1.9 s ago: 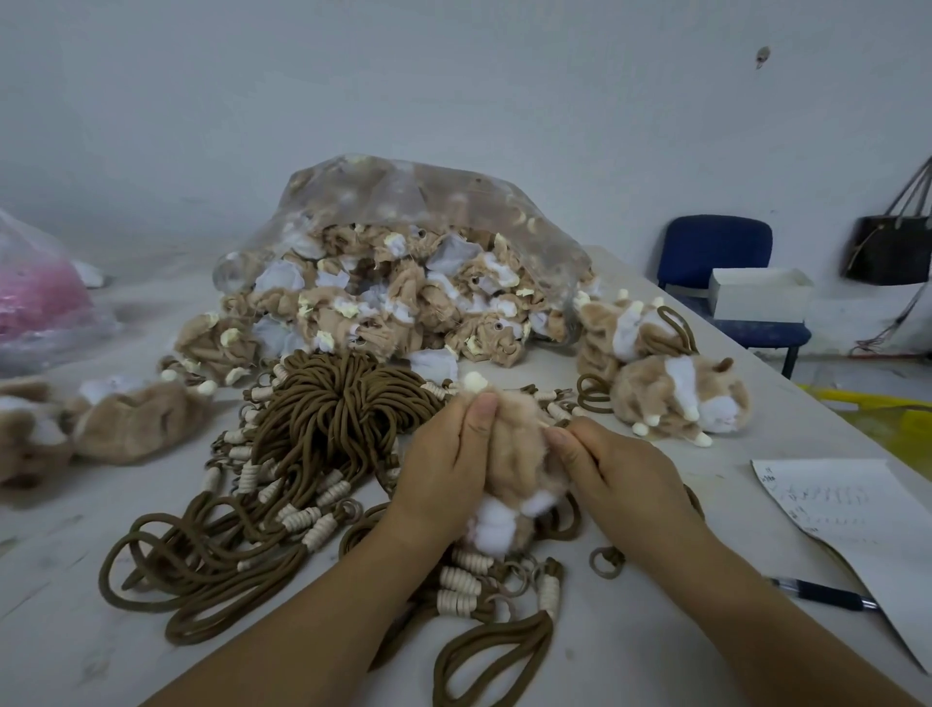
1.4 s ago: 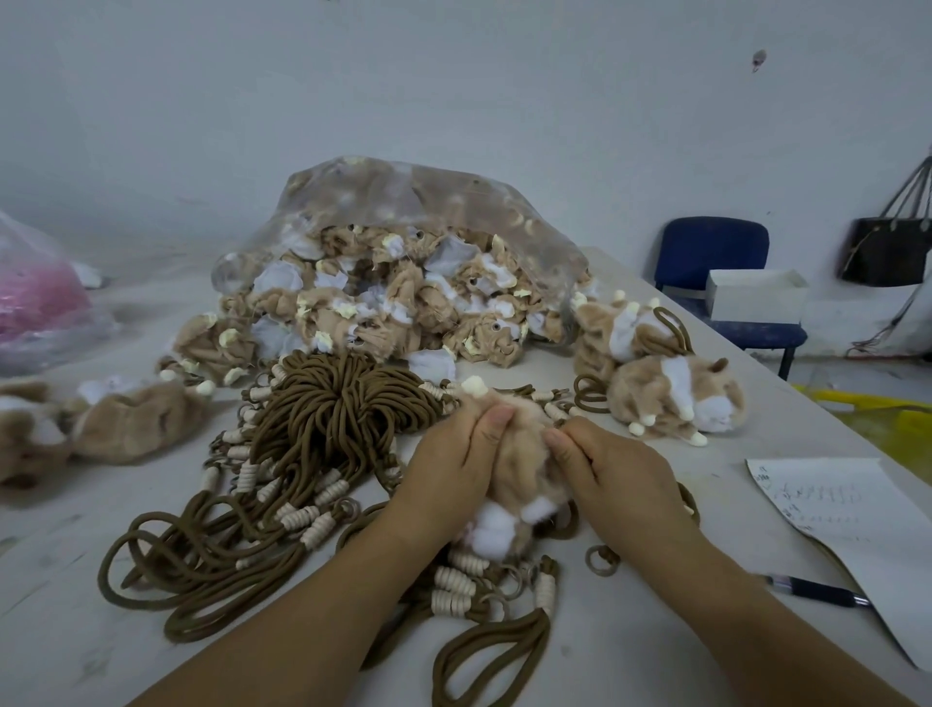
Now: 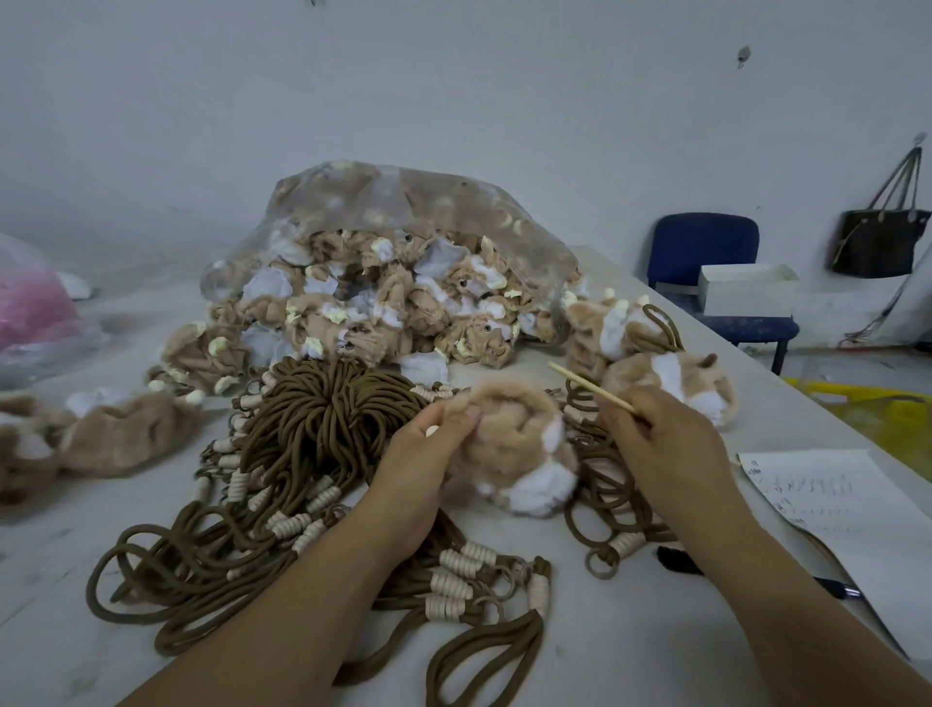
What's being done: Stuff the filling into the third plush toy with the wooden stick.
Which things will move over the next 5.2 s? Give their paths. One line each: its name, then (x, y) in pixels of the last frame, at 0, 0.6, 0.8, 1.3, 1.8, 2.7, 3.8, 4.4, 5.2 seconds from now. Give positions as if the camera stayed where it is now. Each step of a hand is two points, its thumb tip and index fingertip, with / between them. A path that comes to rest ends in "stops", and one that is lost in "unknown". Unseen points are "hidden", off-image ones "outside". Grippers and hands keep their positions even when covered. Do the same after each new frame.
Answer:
tan and white plush toy: (513, 445) (515, 467) (524, 460) (513, 454) (476, 420) (501, 427) (508, 433) (498, 403) (511, 433)
thin wooden stick: (619, 404) (560, 452) (576, 443) (585, 430) (514, 437) (589, 447) (584, 457) stops
left hand: (485, 413)/(500, 407) (505, 453)/(495, 457) (512, 428)/(499, 450) (520, 438)/(510, 411) (481, 413)/(464, 407) (509, 409)/(487, 395) (501, 408)/(502, 398) (496, 411)/(499, 374) (502, 405)/(494, 365)
right hand: (601, 400)/(605, 423) (531, 451)/(526, 438) (545, 429)/(553, 435) (544, 417)/(562, 429) (514, 440)/(527, 461) (544, 428)/(547, 446) (544, 441)/(553, 462) (550, 434)/(561, 467) (552, 442)/(574, 472)

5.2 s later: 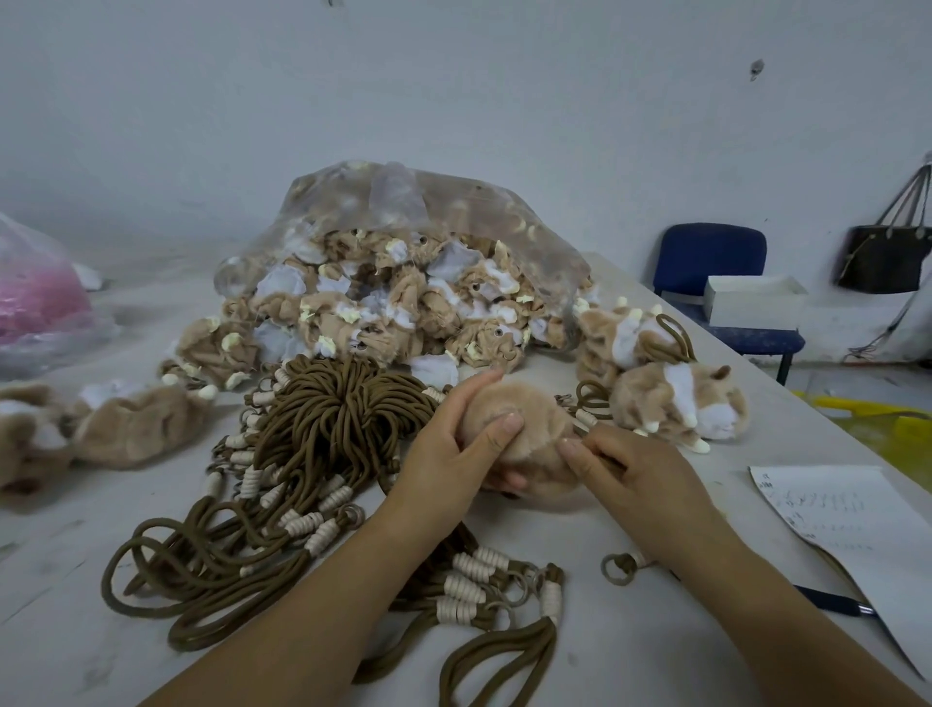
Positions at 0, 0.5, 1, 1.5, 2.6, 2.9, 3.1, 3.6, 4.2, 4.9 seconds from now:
tan and white plush toy: (527, 437) (537, 456) (518, 406) (538, 413) (540, 414) (510, 401) (509, 411) (534, 425) (535, 423) (519, 423)
left hand: (520, 409)/(512, 370) (540, 428)/(537, 432) (505, 407)/(513, 374) (555, 436)/(549, 404) (536, 420)/(566, 413) (493, 403)/(512, 391) (503, 408)/(518, 380) (546, 427)/(501, 340) (535, 438)/(507, 368) (521, 422)/(499, 397)
right hand: (569, 448)/(588, 478) (564, 444)/(579, 478) (573, 440)/(597, 473) (580, 426)/(583, 463) (576, 428)/(576, 462) (580, 440)/(607, 477) (569, 451)/(609, 484) (553, 453)/(573, 486) (558, 455)/(583, 483) (555, 448)/(558, 449)

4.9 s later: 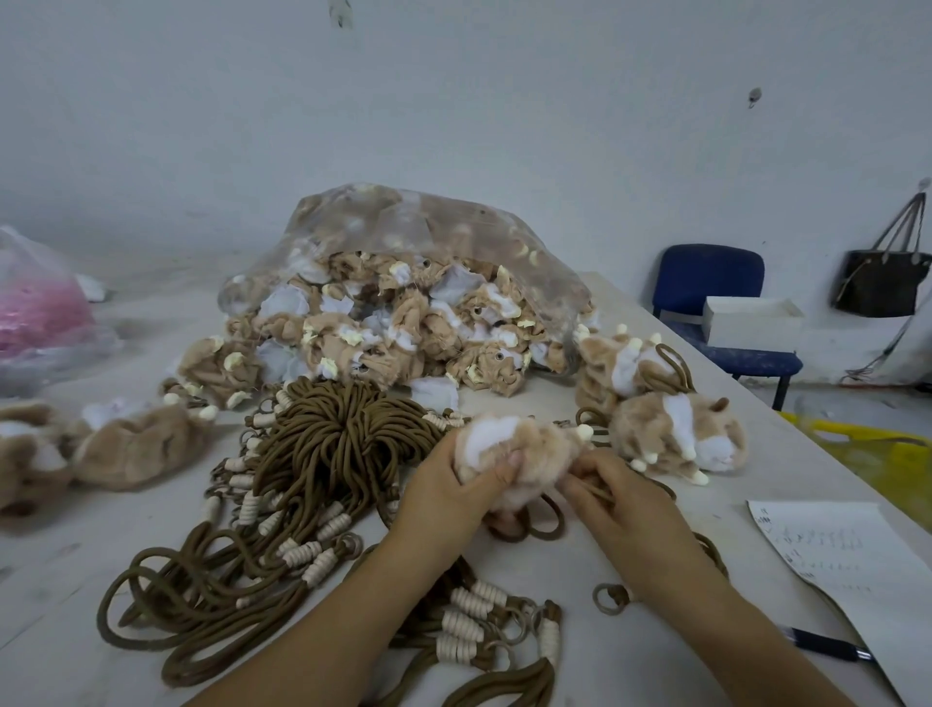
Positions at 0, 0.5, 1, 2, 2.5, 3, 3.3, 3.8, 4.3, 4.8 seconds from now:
tan and white plush toy: (520, 456) (524, 445) (532, 457) (517, 463) (520, 456) (525, 427) (520, 435) (515, 450) (526, 455) (522, 460)
thin wooden stick: (597, 493) (616, 471) (609, 472) (595, 473) (593, 478) (592, 470) (586, 467) (596, 467) (595, 472) (593, 478)
left hand: (522, 456)/(500, 428) (505, 444)/(493, 412) (515, 467)/(507, 427) (469, 449)/(471, 448) (474, 442)/(485, 435) (487, 448)/(493, 444) (489, 418)/(469, 406) (512, 441)/(487, 408) (541, 468)/(534, 451) (496, 438)/(495, 435)
right hand: (555, 483)/(558, 482) (591, 468)/(602, 487) (586, 473)/(596, 510) (603, 474)/(615, 499) (585, 471)/(607, 504) (587, 461)/(589, 494) (587, 467)/(589, 495) (601, 470)/(611, 495) (580, 468)/(594, 509) (598, 466)/(613, 500)

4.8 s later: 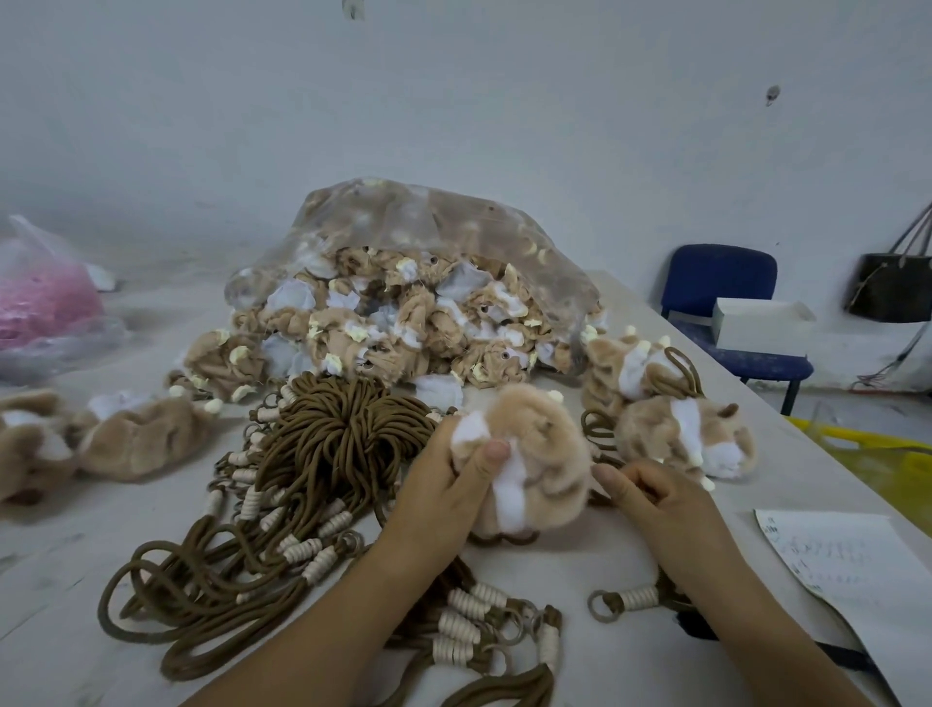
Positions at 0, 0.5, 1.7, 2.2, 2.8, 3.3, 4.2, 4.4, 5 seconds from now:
tan and white plush toy: (526, 464) (520, 481) (525, 471) (517, 462) (518, 466) (505, 482) (502, 485) (509, 479) (513, 493)
thin wooden stick: (597, 482) (596, 488) hidden (574, 468) (582, 463) (569, 469) (568, 474) (561, 476) (578, 475)
left hand: (500, 440)/(499, 437) (480, 426)/(502, 402) (507, 447)/(521, 402) (489, 435)/(491, 377) (496, 418)/(477, 375) (480, 419)/(500, 434) (489, 423)/(491, 445) (487, 422)/(486, 440) (482, 420)/(512, 442)
right hand: (602, 471)/(617, 506) (586, 485)/(611, 516) (584, 471)/(600, 511) (589, 469)/(606, 513) (586, 467)/(598, 508) (579, 475)/(607, 509) (575, 481)/(606, 517) (566, 480)/(597, 523) (574, 478)/(604, 516)

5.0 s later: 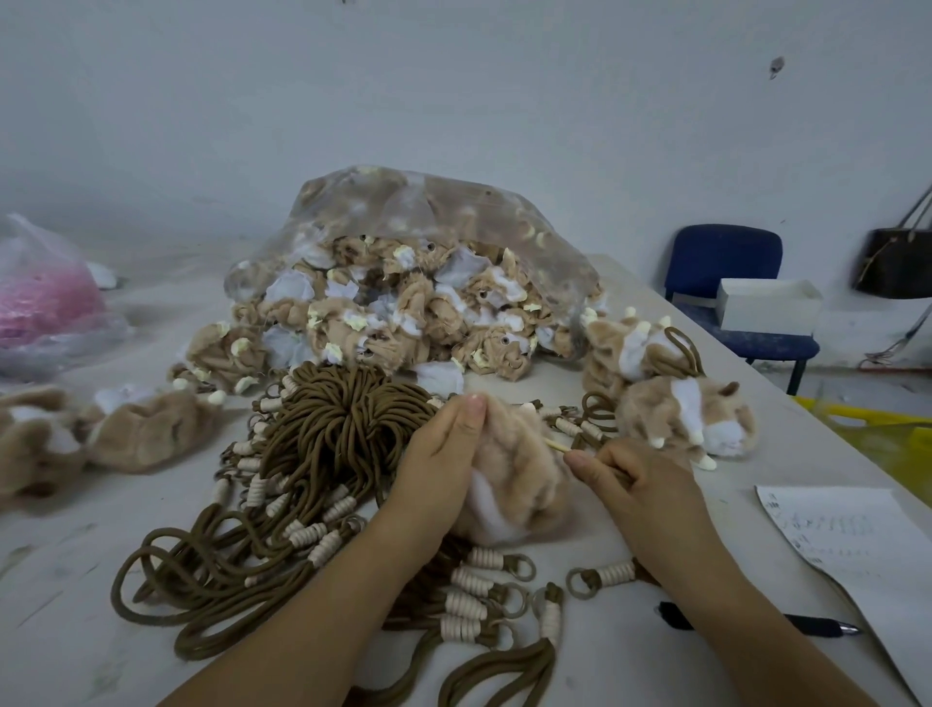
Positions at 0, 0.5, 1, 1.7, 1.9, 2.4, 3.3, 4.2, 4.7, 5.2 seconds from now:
tan and white plush toy: (513, 474) (508, 460) (524, 464) (548, 437) (520, 450) (460, 424) (533, 441) (507, 430) (519, 465) (525, 440)
thin wooden stick: (577, 455) (561, 452) hidden hidden hidden (556, 463) hidden (574, 456) hidden hidden
left hand: (480, 402)/(511, 424) (465, 400)/(485, 414) (481, 404)/(498, 423) (472, 393)/(528, 448) (476, 397)/(528, 426) (441, 386)/(454, 383) (505, 412)/(508, 371) (507, 404)/(492, 378) (519, 442)/(532, 436) (542, 428)/(530, 411)
right hand: (573, 457)/(603, 494) (571, 455)/(597, 497) (576, 453)/(596, 499) (593, 446)/(607, 490) (559, 480)/(583, 506) (565, 469)/(611, 503) (580, 457)/(598, 489) (581, 457)/(602, 497) (576, 470)/(623, 500) (568, 458)/(582, 515)

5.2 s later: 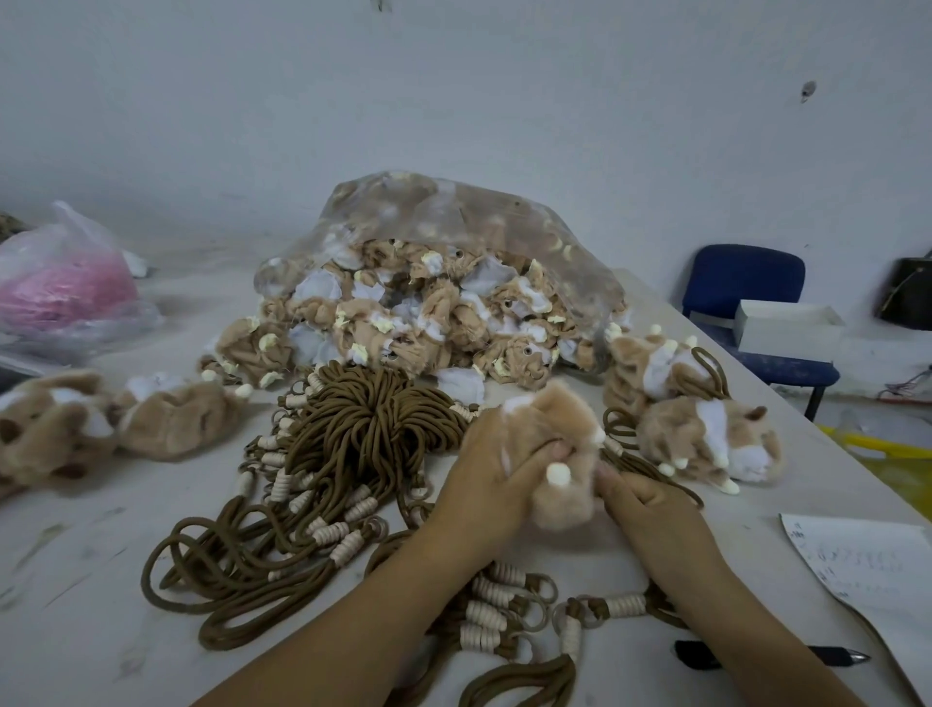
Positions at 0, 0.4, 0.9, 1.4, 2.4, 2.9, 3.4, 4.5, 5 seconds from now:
tan and white plush toy: (553, 453) (551, 461) (554, 495) (566, 467) (574, 507) (568, 489) (557, 482) (519, 497) (543, 475)
thin wooden stick: hidden hidden (611, 499) hidden hidden hidden hidden (591, 502) (604, 469)
left hand: (572, 442)/(559, 424) (537, 415)/(527, 429) (548, 434)/(549, 471) (558, 435)/(567, 431) (556, 490)/(573, 513) (538, 425)/(566, 465) (539, 418)/(565, 443) (508, 417)/(490, 461) (550, 449)/(523, 436)
right hand: (596, 474)/(605, 532) (599, 475)/(627, 520) (606, 475)/(675, 523) (595, 477)/(631, 525) (592, 474)/(630, 526) (619, 464)/(630, 506) (608, 474)/(617, 514) (600, 498)/(627, 522) (617, 467)/(621, 498)

